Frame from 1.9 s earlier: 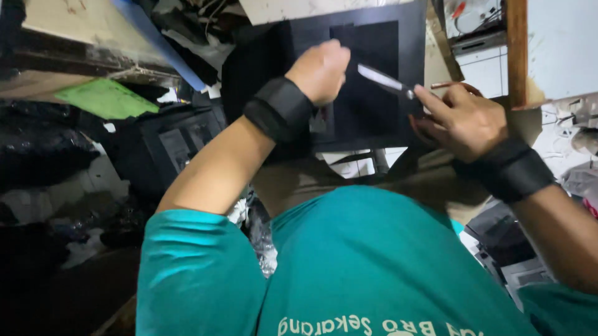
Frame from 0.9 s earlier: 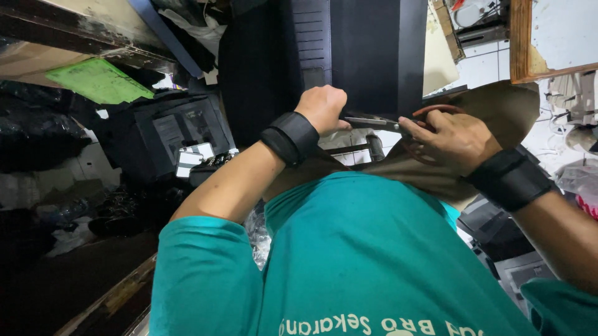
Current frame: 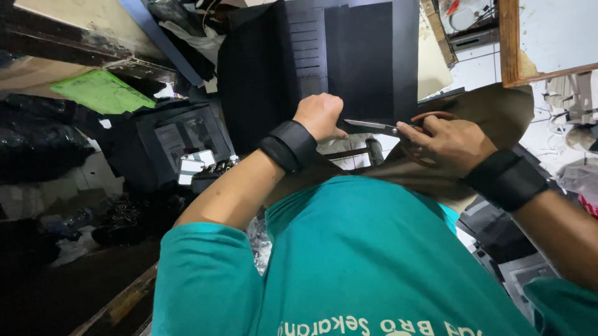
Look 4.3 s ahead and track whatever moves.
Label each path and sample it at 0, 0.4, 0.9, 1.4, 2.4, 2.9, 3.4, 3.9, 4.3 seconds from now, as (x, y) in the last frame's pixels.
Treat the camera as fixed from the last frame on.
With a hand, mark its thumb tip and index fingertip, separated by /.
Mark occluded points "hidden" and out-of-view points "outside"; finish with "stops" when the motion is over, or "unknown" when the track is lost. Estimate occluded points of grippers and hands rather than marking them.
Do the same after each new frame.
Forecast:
red-handled scissors: (397, 130) (593, 38) outside outside stops
black folder panel with card slots: (322, 67) (327, 72) (327, 79) (335, 74) (345, 79) (335, 76) (338, 66) (350, 51) (352, 44)
left hand: (346, 137)/(332, 116) (306, 76)/(282, 63) (301, 68)/(290, 71) (294, 55)/(284, 54) (328, 48)/(324, 6) (315, 38)/(318, 6) (333, 50)/(346, 14) (378, 68)/(419, 57) (379, 68)/(411, 59)
right hand: (416, 155)/(401, 124) (559, 83)/outside (577, 42)/outside outside unknown

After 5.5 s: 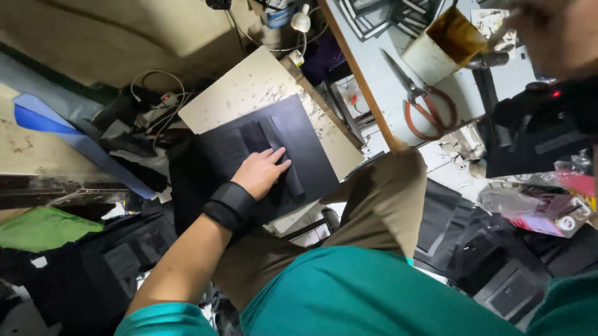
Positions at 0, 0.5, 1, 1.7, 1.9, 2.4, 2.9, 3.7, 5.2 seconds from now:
black folder panel with card slots: (254, 166) (254, 166) (254, 166) (254, 166) (254, 166) (254, 166) (254, 166) (254, 166) (261, 147)
small glue applicator: (498, 35) (320, 91) (294, 93) (298, 110) (305, 127) (321, 169) (339, 165) (534, 72) hidden
left hand: (278, 175)/(290, 162) (283, 162)/(296, 151) (287, 164)/(297, 154) (287, 164)/(298, 154) (287, 163)/(298, 155) (282, 170)/(299, 154) (286, 166)/(286, 120) (307, 170)/(293, 113) (215, 155)/(206, 133)
right hand: (508, 26)/(492, 5) (322, 84)/(321, 81) (295, 88)/(293, 86) (302, 104)/(300, 104) (308, 123)/(308, 122) (325, 169)/(319, 163) (346, 163)/(342, 162) (537, 88)/(546, 80) (397, 134)/(389, 118)

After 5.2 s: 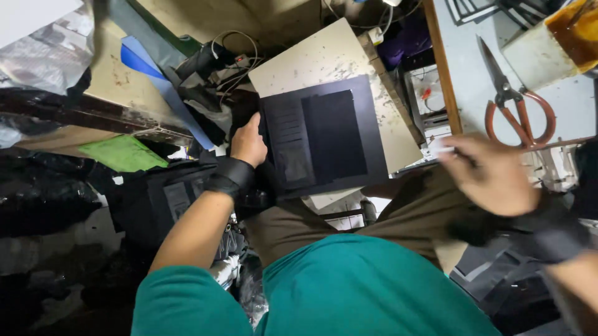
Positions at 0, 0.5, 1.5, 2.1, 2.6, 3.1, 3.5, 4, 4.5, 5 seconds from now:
black folder panel with card slots: (304, 140) (301, 143) (339, 119) (325, 112) (337, 122) (345, 110) (340, 101) stops
clear window pocket with black border: hidden hidden hidden hidden hidden hidden outside outside outside (389, 142)
left hand: (260, 137)/(257, 115) (236, 105)/(264, 78) (307, 44)/(321, 5) (304, 138)/(313, 122) (330, 124)/(329, 125) (303, 107)/(283, 93) (305, 100)/(282, 70) (303, 103)/(289, 67) (362, 67)/(362, 50) (381, 140)/(385, 131)
right hand: (448, 159)/(444, 140) (381, 124)/(379, 103) (411, 166)/(416, 163) (409, 171)/(410, 159) (491, 149)/(496, 133) outside outside outside outside (405, 136)/(395, 122)

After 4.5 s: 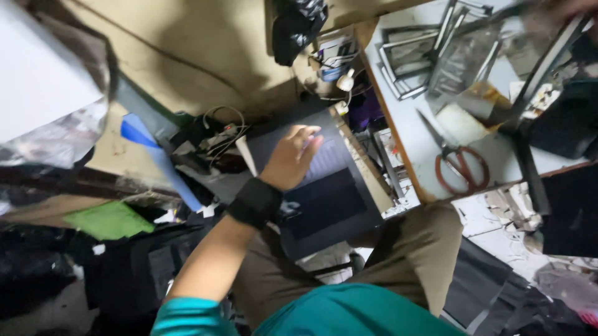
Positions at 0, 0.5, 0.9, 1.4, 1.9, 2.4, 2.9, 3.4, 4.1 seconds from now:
clear window pocket with black border: (509, 65) (342, 213) (325, 217) (326, 215) (329, 215) (330, 220) (316, 196) (321, 194) (311, 190)
long white tape backing strip: hidden hidden (331, 230) (337, 225) (339, 226) (341, 230) (375, 289) stops
long white tape backing strip: hidden hidden hidden hidden hidden hidden (331, 200) (344, 186) (331, 196)
left hand: (318, 142)/(318, 128) (336, 211)/(340, 202) (325, 203)/(327, 186) (328, 201)/(332, 192) (329, 203)/(334, 196) (330, 205)/(335, 199) (294, 176)/(299, 177) (319, 220)/(321, 214) (325, 221)/(328, 216)
right hand: (567, 55)/(540, 45) (355, 208)/(343, 198) (337, 195)/(337, 193) (335, 191)/(334, 192) (339, 193)/(339, 194) (342, 195)/(343, 196) (375, 253)/(379, 250) (344, 212)/(341, 209) (338, 218)/(337, 220)

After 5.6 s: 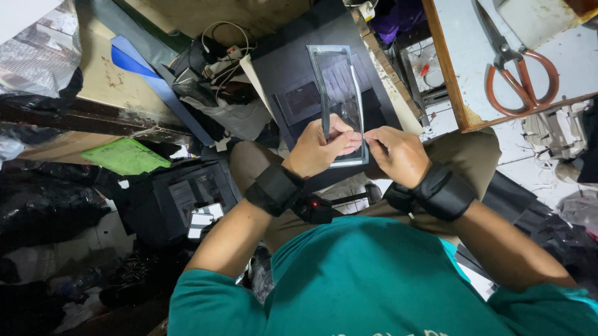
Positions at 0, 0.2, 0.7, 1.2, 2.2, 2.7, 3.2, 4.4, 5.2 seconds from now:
clear window pocket with black border: (338, 103) (337, 103) (313, 111) (321, 100) (316, 107) (312, 99) (312, 98) (286, 93) (263, 99)
long white tape backing strip: (359, 105) (358, 105) (331, 102) (363, 101) hidden hidden hidden hidden hidden
short white tape backing strip: (348, 163) (347, 164) (331, 152) (319, 159) (360, 139) (363, 127) (362, 130) (376, 139) hidden
left hand: (355, 136)/(357, 130) (353, 136)/(355, 130) (330, 120)/(332, 118) (322, 132)/(322, 126) (342, 151)/(337, 105) (346, 147)/(343, 98) (342, 151)/(344, 104) (314, 138)/(308, 98) (295, 128)/(282, 94)
right hand: (366, 138)/(365, 137) (366, 139)/(365, 139) (389, 158)/(394, 154) (388, 120)/(383, 121) (372, 132)/(383, 116) (358, 148)/(358, 145) (359, 150)/(359, 147) (381, 158)/(385, 154) (373, 156)/(355, 128)

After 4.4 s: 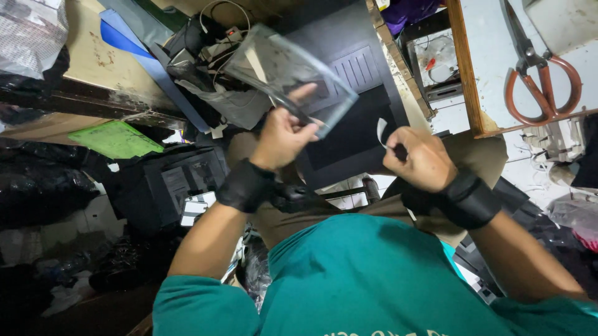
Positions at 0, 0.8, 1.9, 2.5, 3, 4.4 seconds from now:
clear window pocket with black border: (290, 79) (264, 84) (369, 136) (362, 156) (362, 155) (352, 159)
left hand: (317, 128)/(312, 86) (297, 117)/(285, 79) (298, 144)/(281, 130) (311, 165)/(307, 178) (313, 160)/(310, 174) (306, 168)/(306, 176)
right hand: (385, 151)/(389, 148) (375, 148)/(358, 118) (402, 142)/(399, 137) (403, 150)/(409, 134) (411, 133)/(413, 125) (400, 138)/(398, 130)

